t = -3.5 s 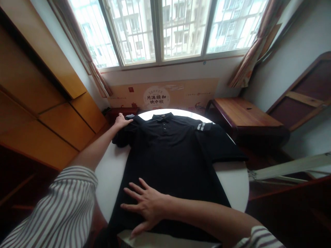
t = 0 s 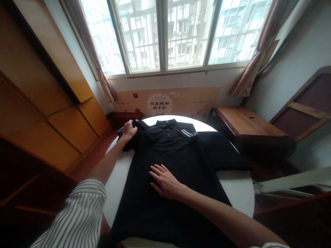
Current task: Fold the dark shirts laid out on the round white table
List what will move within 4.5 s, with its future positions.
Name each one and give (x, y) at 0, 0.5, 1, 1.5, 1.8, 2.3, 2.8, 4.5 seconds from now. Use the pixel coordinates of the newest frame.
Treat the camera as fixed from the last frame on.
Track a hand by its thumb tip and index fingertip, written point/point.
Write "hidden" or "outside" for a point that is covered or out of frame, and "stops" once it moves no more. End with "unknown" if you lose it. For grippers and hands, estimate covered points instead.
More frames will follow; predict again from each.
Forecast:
right hand: (151, 185)/(148, 173) (151, 186)/(148, 174) (152, 187)/(148, 174) (153, 221)/(149, 188) outside/(164, 219) (184, 240)/(173, 228) (214, 229)/(196, 218) (231, 229)/(228, 223)

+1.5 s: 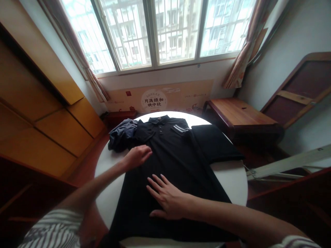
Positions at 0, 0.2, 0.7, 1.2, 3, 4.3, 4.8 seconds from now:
black polo shirt with white sleeve stripes: (167, 162) (167, 162) (165, 163) (165, 162) (164, 167) (173, 168) (191, 167)
left hand: (150, 153)/(151, 153) (139, 241)/(147, 213) (125, 224)/(135, 227) (123, 222)/(134, 214) (100, 241)/(100, 238) outside outside
right hand: (151, 219)/(146, 187) (174, 247)/(162, 216) (183, 233)/(172, 222) (210, 219)/(193, 211) (226, 218)/(223, 213) (145, 119)/(145, 115) (184, 122)/(186, 120)

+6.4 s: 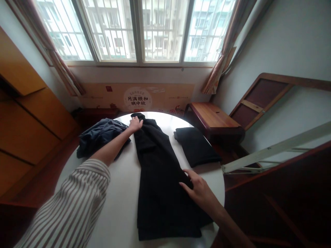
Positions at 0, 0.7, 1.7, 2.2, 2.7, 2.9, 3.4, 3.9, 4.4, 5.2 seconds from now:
left hand: (146, 120)/(142, 119) (150, 213)/(145, 198) (153, 245)/(155, 242) (159, 246)/(150, 245) unknown
right hand: (181, 182)/(181, 170) (192, 193)/(190, 192) (160, 131)/(163, 128) (152, 120)/(151, 120) unknown

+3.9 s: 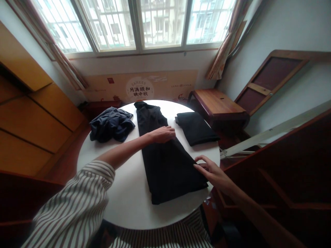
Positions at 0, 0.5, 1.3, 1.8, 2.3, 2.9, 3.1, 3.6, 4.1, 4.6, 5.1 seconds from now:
black polo shirt with white sleeve stripes: (162, 147) (162, 145) (160, 146) (161, 148) (161, 147) (160, 147) (160, 147) (151, 143) (153, 140) (155, 145) (156, 141)
left hand: (173, 138)/(174, 141) (157, 199)/(161, 194) (156, 217)/(163, 207) (144, 133)/(139, 129) (143, 132)/(137, 127) (146, 141)/(146, 134) (145, 140)/(144, 134) (125, 127)/(119, 118) (132, 112)/(128, 108) (138, 128)/(134, 124) (139, 131)/(134, 128)
right hand: (193, 164)/(195, 162) (196, 177)/(194, 168) (190, 165)/(190, 163) (163, 122)/(169, 121) (159, 124)/(165, 123) (164, 131)/(165, 128) (165, 131)/(168, 122) (176, 110)/(179, 92) (164, 110)/(172, 101) (162, 122)/(164, 114) (163, 121)/(169, 116)

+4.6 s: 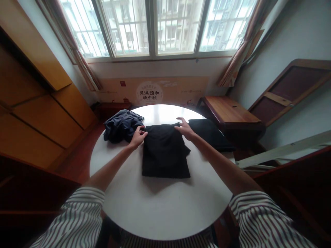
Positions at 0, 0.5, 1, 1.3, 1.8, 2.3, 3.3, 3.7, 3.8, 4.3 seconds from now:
black polo shirt with white sleeve stripes: (165, 149) (166, 146) (166, 147) (164, 132) (165, 147) (167, 163) stops
left hand: (149, 131)/(145, 127) (150, 135)/(145, 131) (155, 125)/(152, 124) (151, 106)/(150, 109) (150, 169)/(154, 168) (149, 134)/(148, 132) (147, 124)/(148, 129) (153, 124)/(151, 128) (153, 126)/(151, 128) (157, 131)/(152, 131)
right hand: (174, 127)/(176, 119) (174, 126)/(180, 121) (171, 122)/(175, 121) (177, 106)/(180, 106) (198, 166)/(202, 165) (174, 143)/(176, 144) (179, 134)/(180, 130) (178, 138)/(178, 134) (179, 138)/(178, 135) (179, 135)/(178, 133)

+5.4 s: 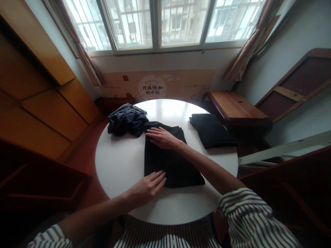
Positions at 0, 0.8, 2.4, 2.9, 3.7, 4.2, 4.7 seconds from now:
left hand: (159, 189)/(168, 183) (148, 194)/(156, 190) (146, 178)/(156, 179) (147, 174)/(157, 172) (156, 131)/(154, 129) (150, 177)/(158, 169) (149, 180)/(155, 175)
right hand: (153, 140)/(147, 135) (148, 130)/(146, 128) (204, 187)/(191, 177) (206, 176)/(197, 173) (184, 124)/(185, 123) (167, 128)/(166, 129) (156, 127)/(153, 128)

